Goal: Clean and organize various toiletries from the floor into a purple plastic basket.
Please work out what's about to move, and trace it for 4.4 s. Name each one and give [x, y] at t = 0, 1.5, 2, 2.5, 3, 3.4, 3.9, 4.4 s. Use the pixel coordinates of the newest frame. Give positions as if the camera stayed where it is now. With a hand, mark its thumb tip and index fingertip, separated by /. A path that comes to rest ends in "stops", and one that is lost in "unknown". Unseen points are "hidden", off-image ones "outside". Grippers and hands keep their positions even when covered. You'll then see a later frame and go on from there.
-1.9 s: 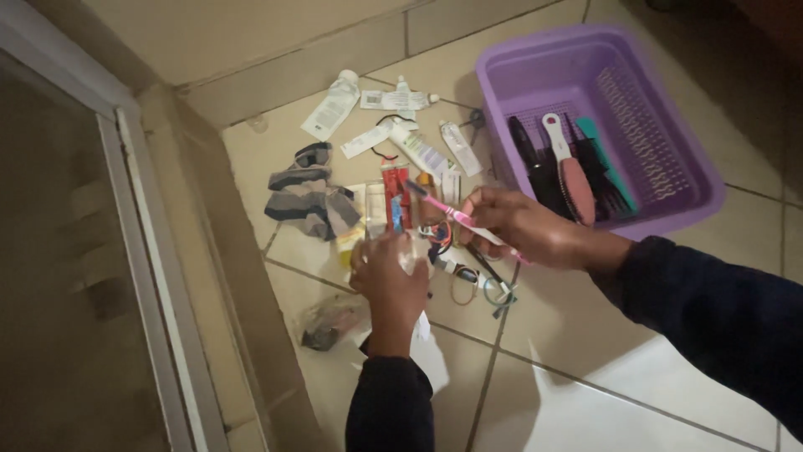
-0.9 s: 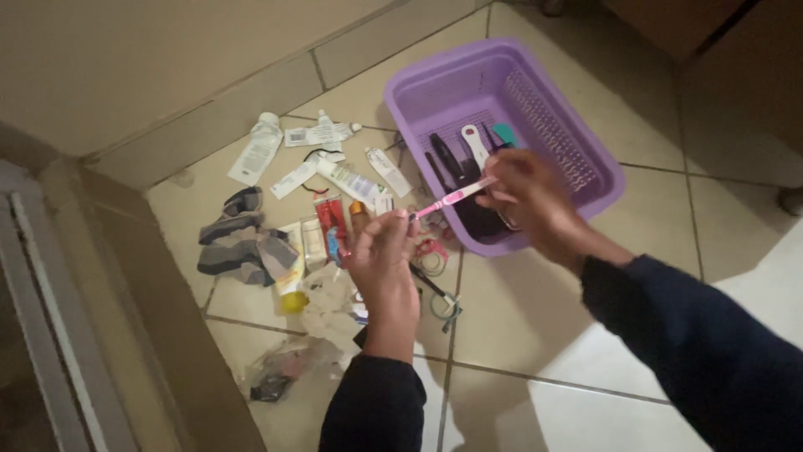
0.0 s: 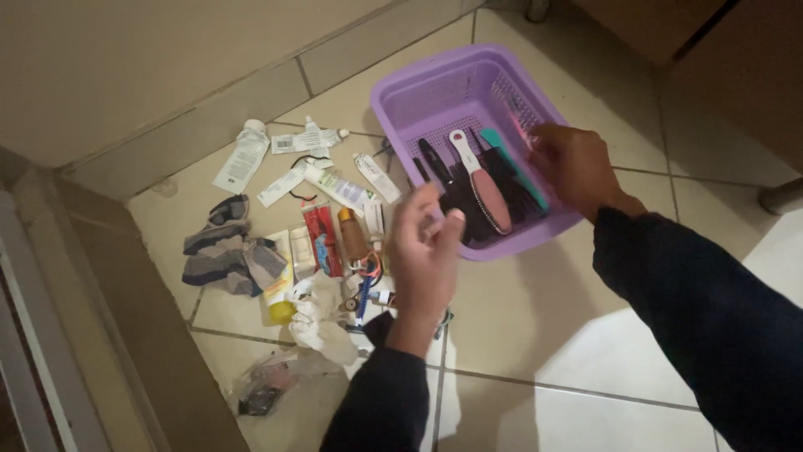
pink toothbrush: [532, 146] [515, 154] [516, 155] [514, 177] stops
white wipe: [321, 319] [321, 319] [321, 319] [321, 319] [312, 308] [242, 312] [221, 341] [115, 397]
gray striped cloth: [231, 254] [231, 254] [231, 254] [231, 254] [231, 254] [231, 254] [231, 254] [225, 239]
left hand: [456, 213]/[435, 188] [492, 238]/[472, 243] [493, 238]/[473, 240] [433, 240]/[430, 220] [346, 336]/[329, 299] [250, 331]/[231, 319] [258, 315]/[235, 307] [262, 254]/[220, 237]
right hand: [530, 155]/[530, 137] [526, 176]/[529, 174] [527, 180]/[521, 173] [418, 199]/[415, 191] [392, 283]/[378, 276] [402, 283]/[397, 277] [398, 290]/[393, 279] [381, 314]/[351, 299]

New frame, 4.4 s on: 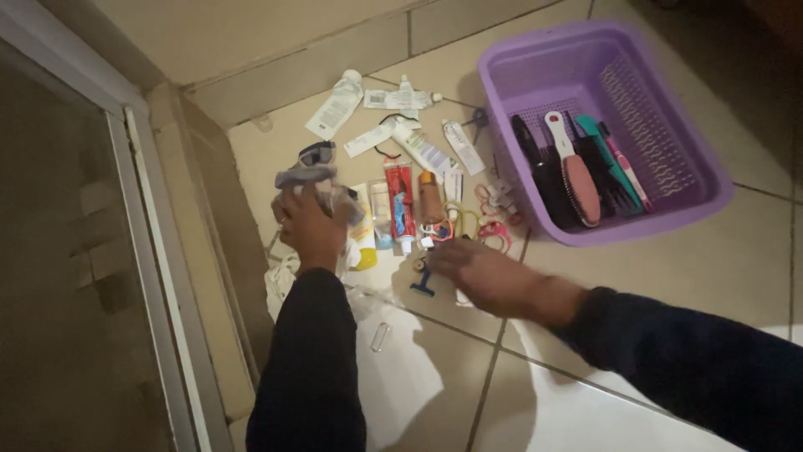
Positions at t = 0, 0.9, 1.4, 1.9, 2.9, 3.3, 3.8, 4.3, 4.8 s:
gray striped cloth: [316, 186] [336, 245] [357, 281] [350, 289] [406, 289] [441, 242] [455, 228] [399, 255] [443, 230]
blue razor: [425, 276] [425, 276] [425, 276] [432, 285] [467, 189] [513, 147] [508, 149] [487, 153] [489, 175]
left hand: [345, 207]/[311, 183] [294, 254]/[319, 212] [321, 279]/[342, 246] [297, 286]/[325, 242] [354, 266]/[403, 230] [352, 257]/[384, 234] [355, 233]/[382, 195] [357, 254]/[381, 226] [460, 217]/[449, 208]
right hand: [456, 284]/[430, 264] [490, 255]/[495, 256] [492, 278]/[504, 280] [455, 292]/[431, 275] [437, 218]/[461, 234] [462, 183]/[509, 188] [476, 171]/[454, 181] [494, 189]/[503, 213] [477, 238]/[451, 239]

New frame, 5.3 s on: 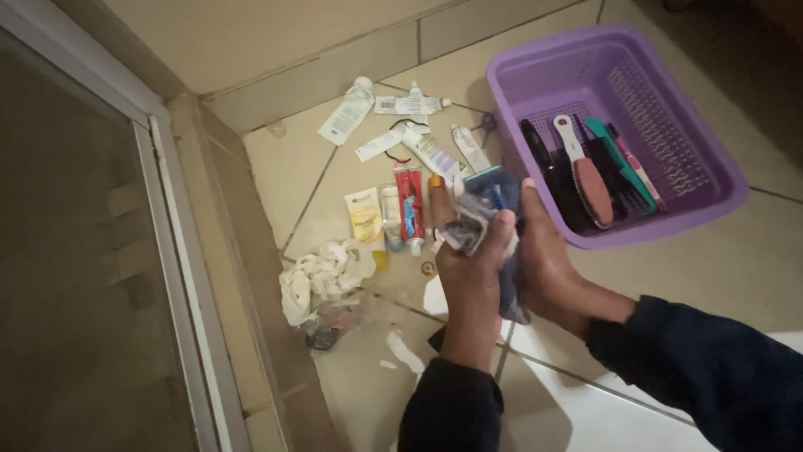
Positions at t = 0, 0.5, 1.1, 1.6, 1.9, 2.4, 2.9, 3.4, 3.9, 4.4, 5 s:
white wipe: [324, 279] [324, 279] [324, 279] [324, 279] [324, 279] [324, 279] [324, 279] [324, 279] [324, 279] [342, 223] [458, 258]
gray striped cloth: [484, 232] [461, 258] [440, 271] [475, 254] [418, 252] [482, 245] [478, 267] [326, 187] stops
blue razor: [494, 193] [483, 234] [482, 240] [507, 206] [489, 212] [502, 216] [482, 206] [491, 193] [472, 214] [461, 217] [464, 250]
left hand: [503, 215]/[479, 193] [482, 239]/[475, 221] [443, 252]/[458, 254] [496, 269]/[476, 254] [418, 239]/[424, 244] [504, 256]/[484, 245] [475, 249]/[483, 251] [306, 173]/[290, 178] [301, 191]/[256, 190] [337, 248]/[324, 215] [429, 245]/[409, 243]
right hand: [530, 184]/[483, 199] [485, 206]/[456, 195] [490, 209]/[473, 191] [528, 160]/[530, 123] [501, 169]/[496, 137] [502, 198]/[510, 168] [485, 204]/[467, 199] [493, 200]/[476, 236] [485, 224]/[462, 252] [479, 234]/[468, 234] [472, 283]/[464, 249]

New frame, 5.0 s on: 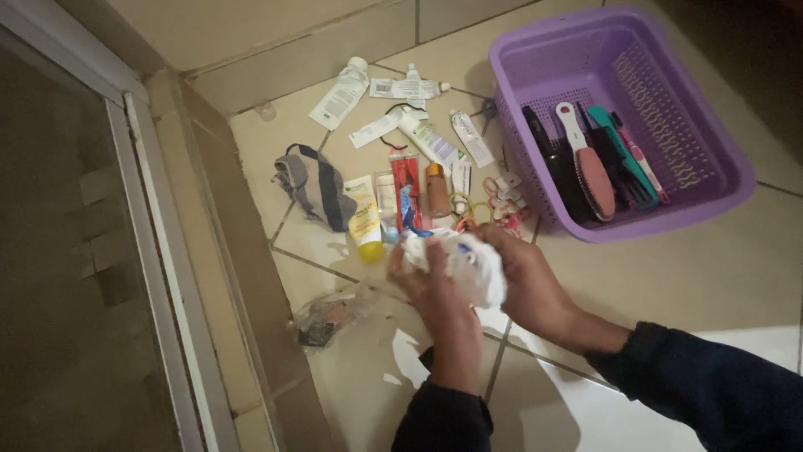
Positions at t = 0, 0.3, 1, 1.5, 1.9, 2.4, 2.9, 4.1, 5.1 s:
white wipe: [462, 264] [478, 258] [433, 243] [445, 240] [435, 257] [464, 272] [472, 258] [361, 249] [361, 249]
blue razor: [462, 249] [440, 235] [420, 220] [405, 210] [425, 224] [474, 222] [501, 212] [617, 159] [599, 183]
purple plastic basket: [617, 124] [617, 124] [617, 124] [617, 124] [617, 124] [617, 124] [617, 124] [617, 129] [597, 163]
left hand: [427, 244]/[406, 241] [457, 249]/[467, 248] [405, 229]/[437, 224] [446, 242]/[454, 220] [416, 239]/[434, 232] [430, 245]/[461, 264] [463, 248]/[472, 265] [597, 251]/[588, 229] [584, 282]/[571, 261]
right hand: [471, 282]/[463, 248] [473, 282]/[468, 244] [476, 285]/[457, 252] [487, 278]/[482, 254] [501, 207]/[478, 224] [493, 195]/[466, 210] [514, 182]/[489, 202] [614, 172]/[618, 176] [601, 196]/[610, 188]

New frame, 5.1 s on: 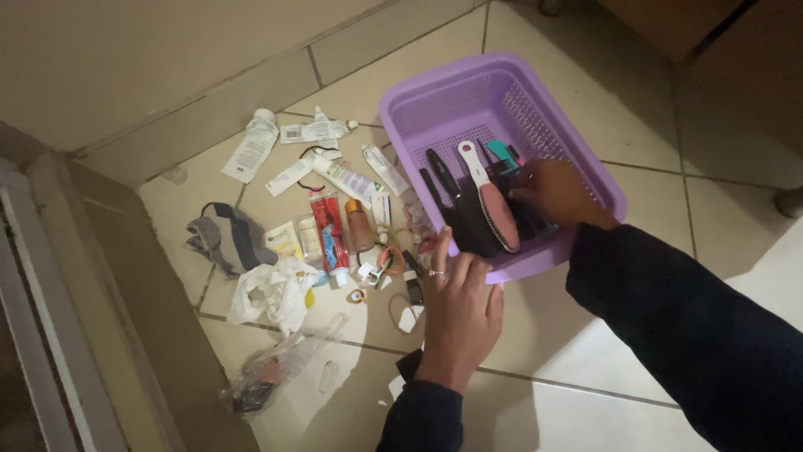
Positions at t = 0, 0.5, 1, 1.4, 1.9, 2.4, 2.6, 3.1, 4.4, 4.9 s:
pink toothbrush: [517, 156] [517, 156] [517, 156] [517, 156] [517, 156] [517, 156] [517, 156] [517, 156] [517, 156] [529, 173]
blue razor: [512, 183] [510, 188] [528, 201] [514, 194] [519, 193] hidden hidden hidden hidden hidden
right hand: [514, 196]/[522, 186] [515, 207]/[524, 198] [535, 195]/[539, 196] [520, 236]/[527, 213] [527, 224]/[534, 200] [514, 205]/[530, 207] [516, 206]/[529, 207] [524, 195]/[534, 191] [525, 200]/[536, 197] [542, 202]/[547, 201]

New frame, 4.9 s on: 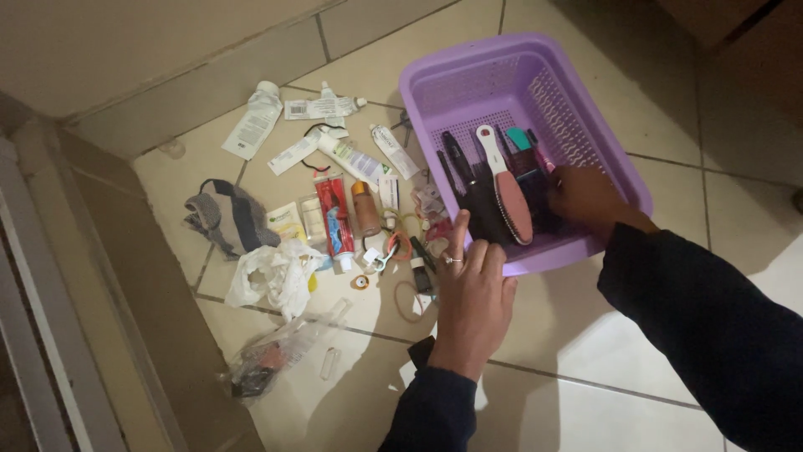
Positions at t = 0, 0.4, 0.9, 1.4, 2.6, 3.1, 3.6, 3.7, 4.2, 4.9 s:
pink toothbrush: [547, 161] [548, 164] [550, 165] hidden [529, 161] stops
gray striped cloth: [230, 217] [230, 217] [230, 217] [230, 217] [114, 194] [207, 271] [277, 295] [280, 298] [276, 303] [332, 197]
red toothpaste tube: [335, 217] [335, 217] [335, 217] [335, 217] [335, 217] [335, 217] [325, 207] [334, 221] [354, 224] [411, 248]
left hand: [517, 279]/[501, 260] [518, 278]/[503, 260] [514, 278]/[501, 261] [451, 259]/[430, 216] [98, 216]/[84, 175] [182, 274]/[189, 245] [258, 297]/[266, 278] [265, 296]/[271, 278] [263, 302]/[268, 281] [370, 222]/[351, 198]
right hand: [552, 193]/[557, 192] [557, 185]/[561, 184] [564, 188]/[566, 195] [503, 156]/[502, 142] [416, 250]/[413, 241] [396, 242]/[393, 237] [349, 274]/[326, 240] [353, 283]/[340, 259] [363, 233]/[377, 222] [422, 221]/[401, 225]

